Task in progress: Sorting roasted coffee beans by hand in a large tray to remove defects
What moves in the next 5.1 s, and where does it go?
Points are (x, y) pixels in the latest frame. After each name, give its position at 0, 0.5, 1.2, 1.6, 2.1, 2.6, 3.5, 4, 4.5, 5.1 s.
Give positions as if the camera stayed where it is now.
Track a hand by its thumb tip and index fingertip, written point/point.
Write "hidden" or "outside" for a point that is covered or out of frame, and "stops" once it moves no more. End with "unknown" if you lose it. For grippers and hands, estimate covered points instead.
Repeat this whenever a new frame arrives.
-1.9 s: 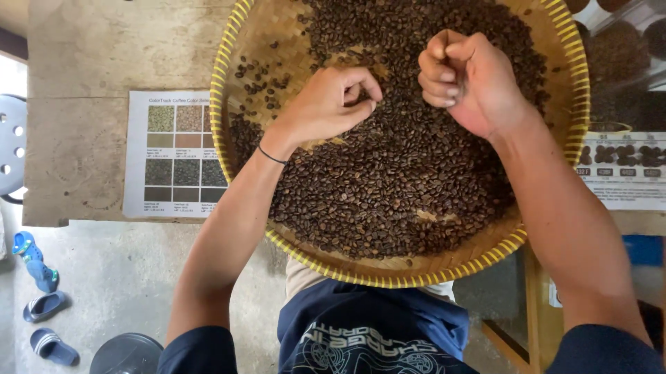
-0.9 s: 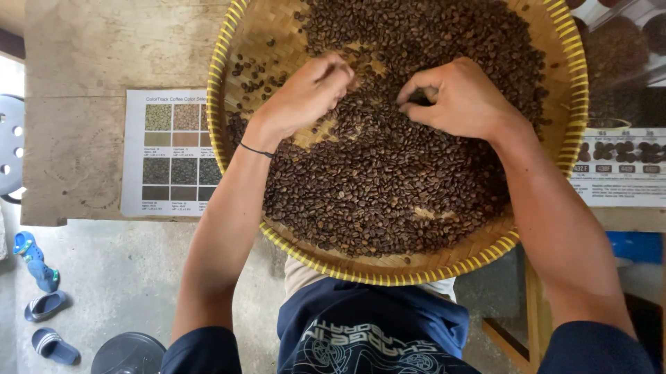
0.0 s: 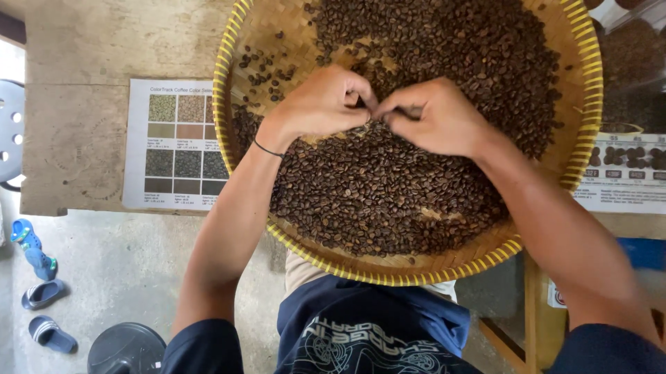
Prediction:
handful of defective coffee beans: hidden hidden hidden hidden hidden hidden (381, 89) (398, 66) (427, 118) hidden
left hand: (370, 118)/(379, 116) (368, 121)/(375, 118) (374, 123)/(378, 117) (372, 123)/(376, 120) (373, 64)/(367, 76) (383, 72)/(385, 77) (375, 45)/(416, 61) (387, 43)/(405, 51) (473, 104)/(512, 59) (459, 152)/(463, 96)
right hand: (390, 121)/(374, 119) (396, 118)/(383, 118) (417, 102)/(410, 104) (427, 134)/(417, 131) (425, 134)/(417, 126) (423, 104)/(416, 104) (388, 73)/(378, 68) (449, 32)/(394, 46) (421, 62)/(397, 82) outside/(619, 46)

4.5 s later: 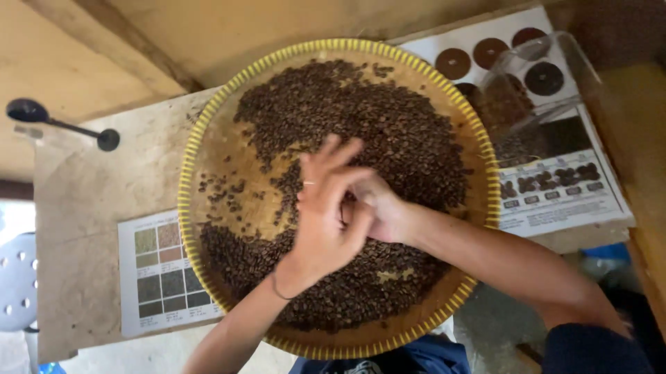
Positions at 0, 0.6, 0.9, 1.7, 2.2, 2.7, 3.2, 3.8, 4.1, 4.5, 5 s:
pile of roasted coffee beans: (359, 187) (359, 187) (359, 187) (354, 189) (345, 189) (349, 188) (346, 189) (349, 195) (346, 197) (340, 205) (337, 196)
left hand: (365, 199)/(375, 168) (379, 229)/(371, 181) (387, 235)/(379, 182) (333, 210)/(322, 172) (272, 195)/(268, 163) (316, 162)/(312, 129) (313, 160)/(312, 129) (314, 159)/(314, 128) (305, 166)/(306, 134) (364, 258)/(370, 228) (369, 264)/(380, 219)
right hand: (327, 168)/(318, 182) (437, 85)/(454, 136) (518, 44)/(520, 80) (345, 188)/(364, 139) (278, 235)/(289, 185) (303, 250)/(284, 212) (384, 197)/(351, 199) (414, 236)/(402, 233) (360, 210)/(345, 203) (314, 163)/(301, 157) (368, 98)/(354, 99)

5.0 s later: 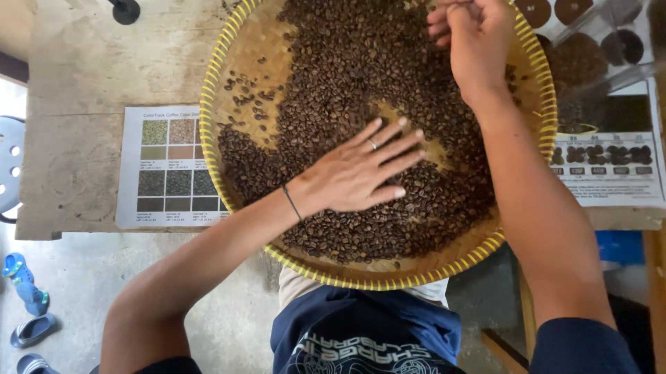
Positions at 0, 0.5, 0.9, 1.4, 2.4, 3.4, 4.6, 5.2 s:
left hand: (406, 196)/(426, 153) (363, 70)/(383, 42) (332, 70)/(345, 63) (334, 74)/(336, 68) (327, 99)/(335, 96) (325, 84)/(324, 90) (336, 107)/(350, 112) (341, 75)/(348, 78)
right hand: (456, 5)/(439, 4) (402, 50)/(390, 21) (394, 72)/(380, 55) (397, 84)/(391, 76) (368, 107)/(354, 88) (352, 108)/(341, 98) (366, 96)/(364, 92) (349, 114)/(344, 109)

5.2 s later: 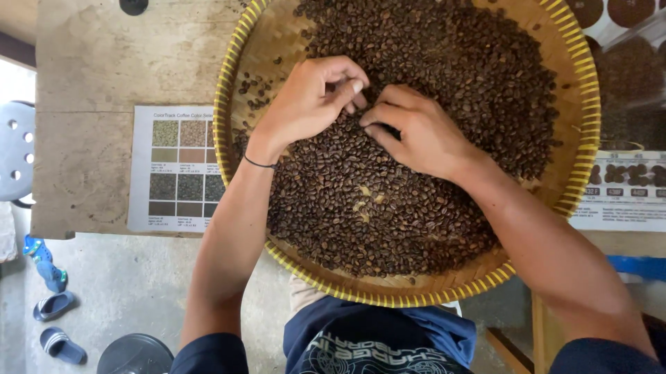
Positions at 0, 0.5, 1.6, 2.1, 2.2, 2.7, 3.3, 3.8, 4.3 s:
left hand: (361, 88)/(369, 91) (342, 64)/(353, 68) (360, 62)/(344, 96) (373, 146)/(386, 145) (381, 161)/(385, 159) (362, 89)/(368, 109) (342, 55)/(354, 81) (343, 114)/(348, 112) (343, 106)/(345, 108)
right hand: (368, 128)/(362, 123) (357, 139)/(349, 133) (401, 149)/(394, 147) (400, 143)/(393, 131) (411, 134)/(409, 132) (421, 101)/(399, 117) (373, 130)/(367, 125) (380, 123)/(380, 119) (417, 87)/(411, 89)

